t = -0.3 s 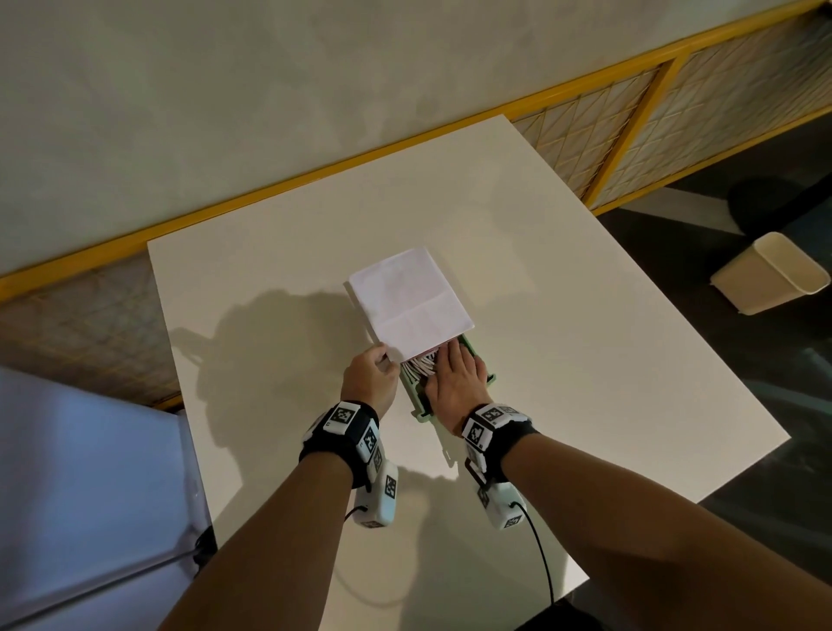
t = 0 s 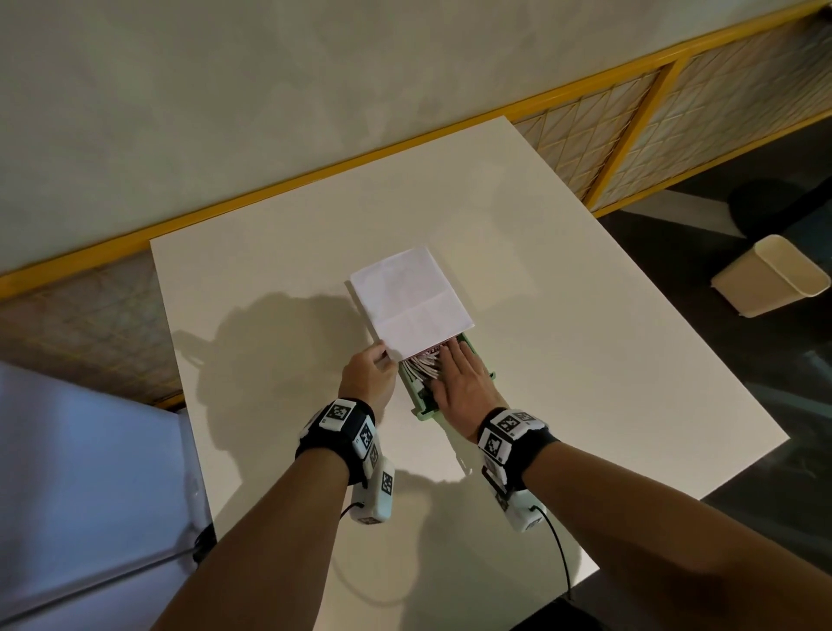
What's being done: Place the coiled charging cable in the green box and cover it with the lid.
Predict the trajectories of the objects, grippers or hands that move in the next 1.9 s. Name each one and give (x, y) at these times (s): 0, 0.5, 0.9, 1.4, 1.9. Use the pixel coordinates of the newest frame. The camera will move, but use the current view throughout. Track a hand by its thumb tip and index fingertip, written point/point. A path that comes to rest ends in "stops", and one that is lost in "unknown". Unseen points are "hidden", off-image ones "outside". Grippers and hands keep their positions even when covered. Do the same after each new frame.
green box tray: (443, 375) (443, 375) (436, 372) (438, 368) (434, 355)
left hand: (394, 357)/(398, 353) (392, 364)/(404, 363) (393, 357)/(397, 347) (399, 353)/(389, 326) (395, 356)/(375, 331)
right hand: (433, 376)/(442, 346) (413, 389)/(427, 343) (471, 385)/(455, 371) (466, 375)/(458, 383) (463, 371)/(457, 364)

